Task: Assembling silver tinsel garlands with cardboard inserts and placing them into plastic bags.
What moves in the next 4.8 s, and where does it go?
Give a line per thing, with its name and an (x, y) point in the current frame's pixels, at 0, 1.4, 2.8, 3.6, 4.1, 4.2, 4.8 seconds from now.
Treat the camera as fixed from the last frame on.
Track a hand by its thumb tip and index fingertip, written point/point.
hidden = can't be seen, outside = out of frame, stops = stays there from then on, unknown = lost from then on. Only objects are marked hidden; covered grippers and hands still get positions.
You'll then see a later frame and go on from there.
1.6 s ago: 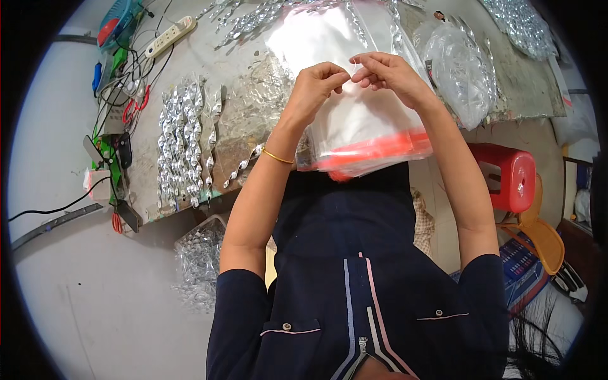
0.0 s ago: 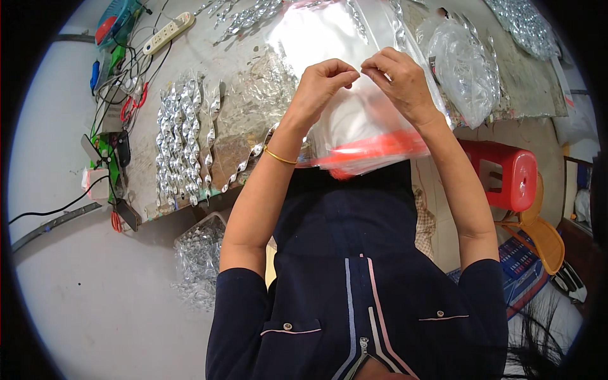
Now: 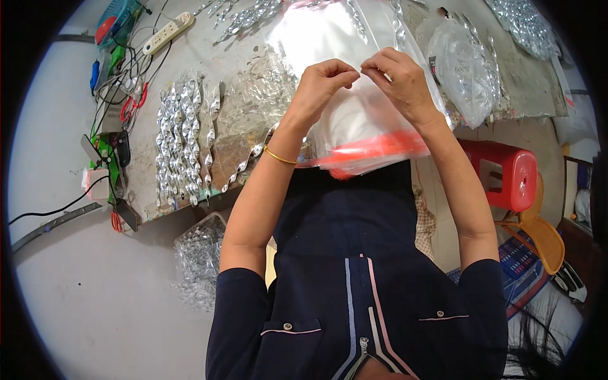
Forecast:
silver twisted spiral strip: (272, 133) (264, 141) (305, 138) stops
left hand: (357, 74)/(356, 76) (349, 77)/(350, 77) (330, 74)/(334, 76) (329, 75)/(333, 77) (329, 74)/(333, 76) (330, 74)/(333, 76) (333, 77)/(336, 79)
right hand: (370, 70)/(370, 66) (359, 94)/(356, 94) (345, 79)/(340, 73) (338, 78)/(338, 73) (345, 74)/(337, 67) (345, 74)/(338, 69) (342, 79)/(348, 75)

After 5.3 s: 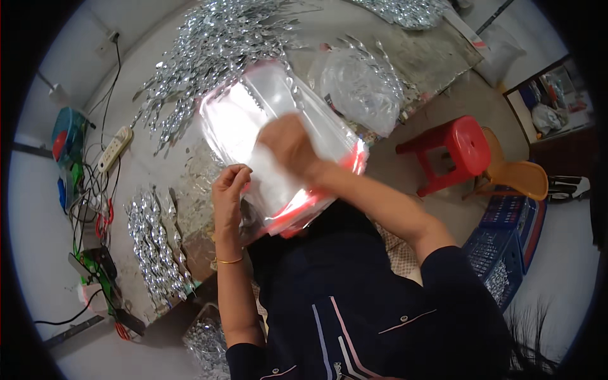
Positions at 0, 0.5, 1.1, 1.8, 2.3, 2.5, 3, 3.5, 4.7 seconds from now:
silver twisted spiral strip: (245, 214) (248, 209) (239, 232) (224, 237) (187, 256) (156, 245) (169, 242) hidden hidden
silver twisted spiral strip: (290, 78) (290, 78) (290, 78) (290, 78) (290, 78) (290, 78) (289, 62) (284, 136) (225, 253)
left hand: (245, 171)/(247, 171) (250, 168)/(252, 168) (264, 186)/(246, 169) (231, 213)/(224, 205) (188, 223)/(182, 217) (156, 228)/(149, 224) (180, 224)/(168, 217) (318, 191)/(322, 167) (216, 218)/(213, 215)
right hand: (276, 119)/(278, 121) (279, 104)/(282, 109) (274, 112)/(274, 120) (272, 118)/(269, 122) (252, 133)/(249, 131) (271, 116)/(270, 111) (295, 90)/(301, 75) (323, 164)/(317, 149) (367, 91)/(367, 90)

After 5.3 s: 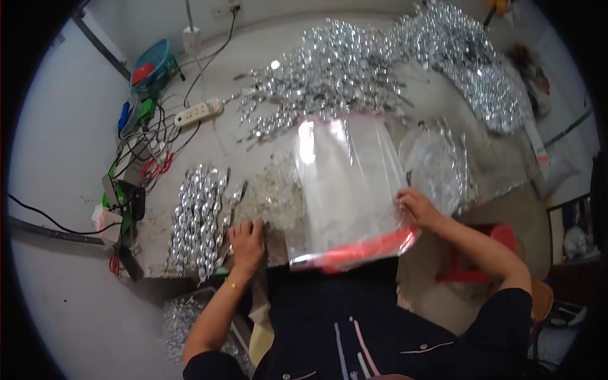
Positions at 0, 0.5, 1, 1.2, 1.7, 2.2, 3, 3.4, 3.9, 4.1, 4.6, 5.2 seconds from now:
silver twisted spiral strip: (233, 255) (233, 247) (223, 241) (221, 243) (228, 248) (241, 283) (301, 296) (298, 295) (295, 292) (301, 292) (301, 297) (304, 309)
thin clear hanging string: (399, 198) (404, 197) (406, 206) (407, 205) (405, 200) (410, 188) (324, 236) (317, 258) (325, 253) (331, 254) (337, 253) (351, 255)
left hand: (258, 232)/(259, 222) (255, 237)/(257, 223) (259, 251)/(262, 235) (260, 250)/(262, 235) (258, 242)/(257, 230) (269, 227)/(268, 222) (311, 234)/(320, 236) (324, 233)/(322, 230) (324, 241)/(321, 245) (326, 241)/(321, 249) (331, 246)/(324, 253) (345, 256)/(339, 246)
right hand: (398, 211)/(401, 205) (405, 202)/(407, 198) (408, 212)/(407, 205) (407, 212)/(407, 204) (406, 206)/(406, 200) (410, 189)/(412, 186) (327, 218)/(328, 219) (323, 213)/(327, 210) (331, 212)/(324, 207) (341, 206)/(334, 203) (345, 201)/(340, 192) (358, 218)/(354, 209)

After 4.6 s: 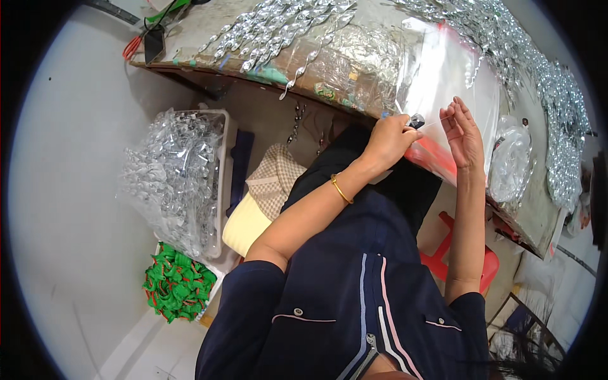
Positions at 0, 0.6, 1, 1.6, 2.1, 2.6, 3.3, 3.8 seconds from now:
silver twisted spiral strip: (372, 157) (359, 174) (364, 161) (375, 148) (373, 138) (370, 147) (364, 145) (365, 144)
thin clear hanging string: (418, 144) (429, 157) (421, 160) (411, 150) (406, 154) (408, 154) (400, 148) (398, 146)
left hand: (419, 133)/(403, 136) (425, 153)/(421, 141) (411, 127)/(408, 123) (419, 110)/(422, 109) (411, 105)/(410, 112) (411, 111)/(412, 110) (402, 109)/(402, 112) (392, 101)/(399, 106)
right hand: (457, 108)/(453, 98) (457, 131)/(456, 121) (463, 132)/(463, 119) (440, 110)/(442, 98) (423, 115)/(428, 104) (424, 112)/(429, 101) (411, 119)/(413, 111) (415, 113)/(416, 111)

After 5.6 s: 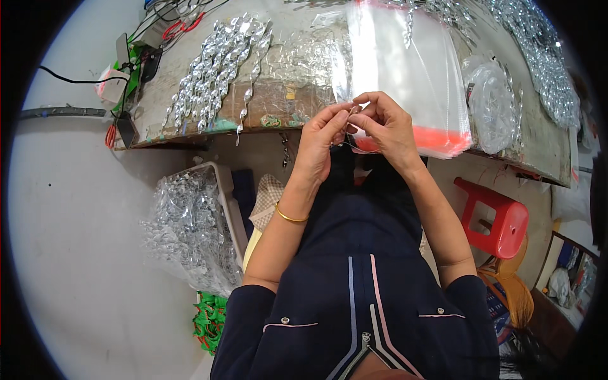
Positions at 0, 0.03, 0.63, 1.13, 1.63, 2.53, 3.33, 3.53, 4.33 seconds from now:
silver twisted spiral strip: (328, 157) (328, 157) (323, 156) (308, 149) (319, 109) (323, 43) (331, 57) (329, 59) (325, 66)
thin clear hanging string: (357, 148) (357, 149) (353, 117) (360, 107) (363, 71) (395, 15) (402, 49) (406, 51) (410, 61)
left hand: (343, 111)/(352, 106) (344, 111)/(352, 107) (350, 106)/(353, 112) (353, 99)/(351, 101) (361, 71)/(364, 79) outside/(370, 0) (397, 39)/(398, 42) (398, 45)/(398, 47) (405, 63)/(405, 66)
right hand: (355, 117)/(356, 103) (355, 117)/(356, 104) (356, 118)/(358, 111) (362, 108)/(362, 118) (362, 53)/(360, 58) (416, 32)/(409, 30) (412, 49)/(413, 46) (419, 54)/(420, 52) (418, 57)/(424, 57)

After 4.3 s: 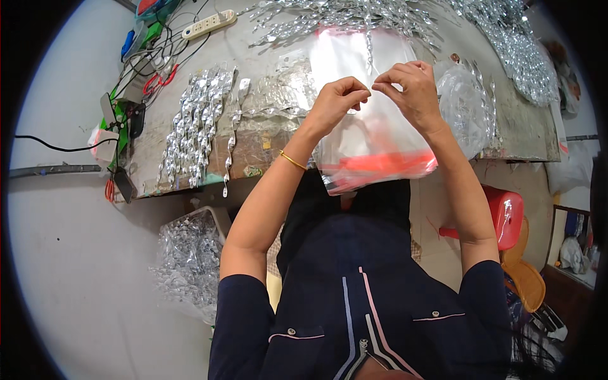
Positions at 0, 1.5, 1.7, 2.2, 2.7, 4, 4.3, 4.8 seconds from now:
silver twisted spiral strip: (293, 112) (285, 116) (287, 117) (281, 112) (280, 107) (283, 109) stops
thin clear hanging string: (371, 90) (351, 100) (354, 94) (347, 91) (343, 89) (356, 91) (350, 98) (354, 102)
left hand: (367, 93)/(368, 96) (348, 103)/(348, 103) (353, 99)/(354, 99) (345, 93)/(347, 97) (339, 87)/(342, 92) (343, 98)/(344, 100) (346, 100)/(347, 103) (346, 103)/(345, 103)
right hand: (377, 85)/(384, 84) (359, 108)/(347, 97) (358, 105)/(350, 86) (356, 96)/(345, 83) (353, 91)/(348, 88) (380, 75)/(380, 74) (391, 71)/(392, 71) (367, 90)/(364, 90)

